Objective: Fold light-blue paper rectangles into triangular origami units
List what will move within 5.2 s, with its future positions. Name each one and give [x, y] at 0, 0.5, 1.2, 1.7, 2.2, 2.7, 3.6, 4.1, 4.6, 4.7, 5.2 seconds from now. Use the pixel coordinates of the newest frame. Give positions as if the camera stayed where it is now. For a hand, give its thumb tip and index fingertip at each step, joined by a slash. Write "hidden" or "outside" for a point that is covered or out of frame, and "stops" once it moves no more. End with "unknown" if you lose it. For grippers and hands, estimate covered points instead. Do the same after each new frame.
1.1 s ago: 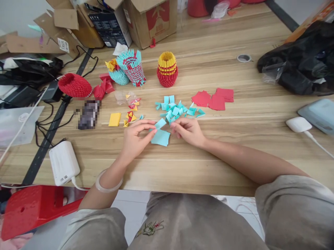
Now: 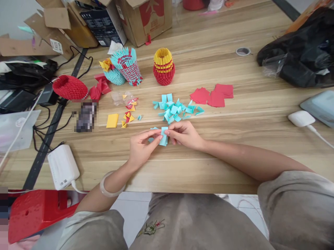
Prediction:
light-blue origami paper: [164, 133] [164, 133] [166, 130] [165, 130] [157, 133] [162, 135] [162, 137] [163, 135] stops
left hand: [163, 137]/[162, 131] [163, 137]/[163, 131] [164, 137]/[163, 133] [162, 136]/[162, 133] [161, 136]/[160, 128] [161, 137]/[163, 139] [163, 137]/[161, 137] [163, 138]/[164, 135] stops
right hand: [164, 132]/[169, 138] [164, 132]/[168, 137] [164, 132]/[170, 137] [162, 138]/[167, 142] [166, 133]/[165, 136] [166, 135]/[166, 136] [164, 141]/[162, 139] [166, 136]/[164, 135] stops

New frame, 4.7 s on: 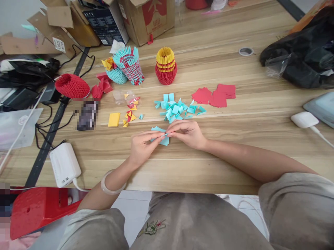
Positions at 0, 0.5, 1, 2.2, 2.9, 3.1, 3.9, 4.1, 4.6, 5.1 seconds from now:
light-blue origami paper: [166, 134] [166, 134] [178, 111] hidden hidden hidden hidden hidden hidden hidden
light-blue origami paper: hidden hidden hidden [164, 136] [161, 135] [155, 145] [160, 131] [161, 130] [164, 131] [165, 132]
left hand: [164, 137]/[166, 135] [163, 136]/[166, 136] [164, 143]/[162, 129] [161, 143]/[163, 139] [162, 139]/[154, 139] [165, 146]/[149, 143] [161, 133]/[162, 131] [161, 133]/[164, 133] [164, 136]/[162, 134] [164, 137]/[162, 131]
right hand: [168, 136]/[167, 136] [167, 135]/[166, 135] [177, 112]/[186, 120] [176, 115]/[185, 127] [174, 116]/[184, 128] [174, 117]/[184, 128] [166, 138]/[163, 136] [165, 135]/[163, 130] [166, 137]/[163, 136] [165, 135]/[164, 138]

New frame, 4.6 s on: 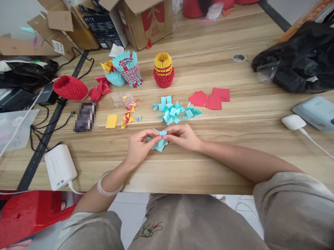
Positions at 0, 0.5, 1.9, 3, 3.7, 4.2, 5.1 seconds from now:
right hand: [163, 138]/[161, 137] [163, 137]/[162, 140] [161, 141]/[165, 143] [163, 136]/[167, 139] [164, 131]/[167, 137] [165, 129]/[169, 134] [162, 141]/[164, 145]

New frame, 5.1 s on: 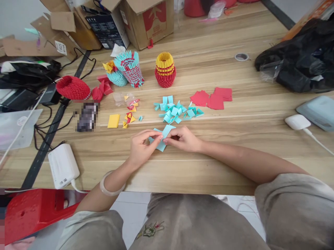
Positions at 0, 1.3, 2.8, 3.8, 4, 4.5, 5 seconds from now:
right hand: [164, 140]/[166, 145] [165, 140]/[164, 137] [165, 135]/[166, 134] [166, 133]/[164, 129] [166, 134]/[164, 130] [166, 136]/[163, 132] [166, 138]/[165, 135]

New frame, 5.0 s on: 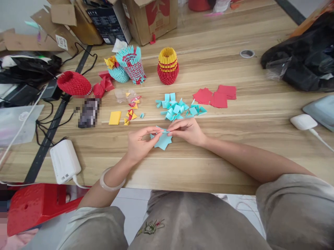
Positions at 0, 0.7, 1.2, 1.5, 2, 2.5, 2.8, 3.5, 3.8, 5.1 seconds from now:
light-blue origami paper: hidden hidden hidden [163, 140] [159, 132] [164, 129] [165, 128] [166, 131] [167, 132] [165, 130]
left hand: [161, 133]/[160, 131] [162, 134]/[160, 133] [163, 135]/[164, 133] [170, 151]/[169, 133] [166, 139]/[162, 128] [166, 139]/[166, 132] [164, 134]/[164, 134] [165, 135]/[164, 130] [165, 135]/[165, 131] [167, 136]/[163, 128]
right hand: [167, 136]/[167, 133] [167, 133]/[168, 133] [168, 131]/[174, 133] [171, 121]/[184, 129] [171, 123]/[180, 131] [167, 132]/[166, 134] [166, 133]/[166, 134] [166, 133]/[167, 136] stops

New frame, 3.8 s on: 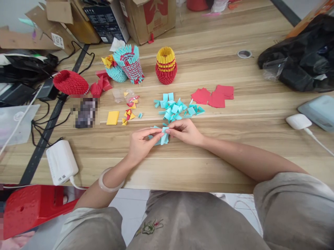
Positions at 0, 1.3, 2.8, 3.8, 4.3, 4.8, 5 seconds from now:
light-blue origami paper: [165, 132] [164, 130] [165, 130] [165, 130] [164, 127] [161, 125] [161, 125]
left hand: [164, 135]/[163, 130] [165, 135]/[161, 127] [163, 135]/[165, 126] [163, 134]/[163, 130] [161, 133]/[162, 129] [158, 130]/[159, 125] [159, 131]/[160, 126]
right hand: [165, 132]/[165, 135] [165, 133]/[166, 136] [165, 129]/[168, 135] [226, 105]/[222, 90] [322, 119]/[331, 104] [275, 106]/[286, 86] [179, 126]/[177, 125]

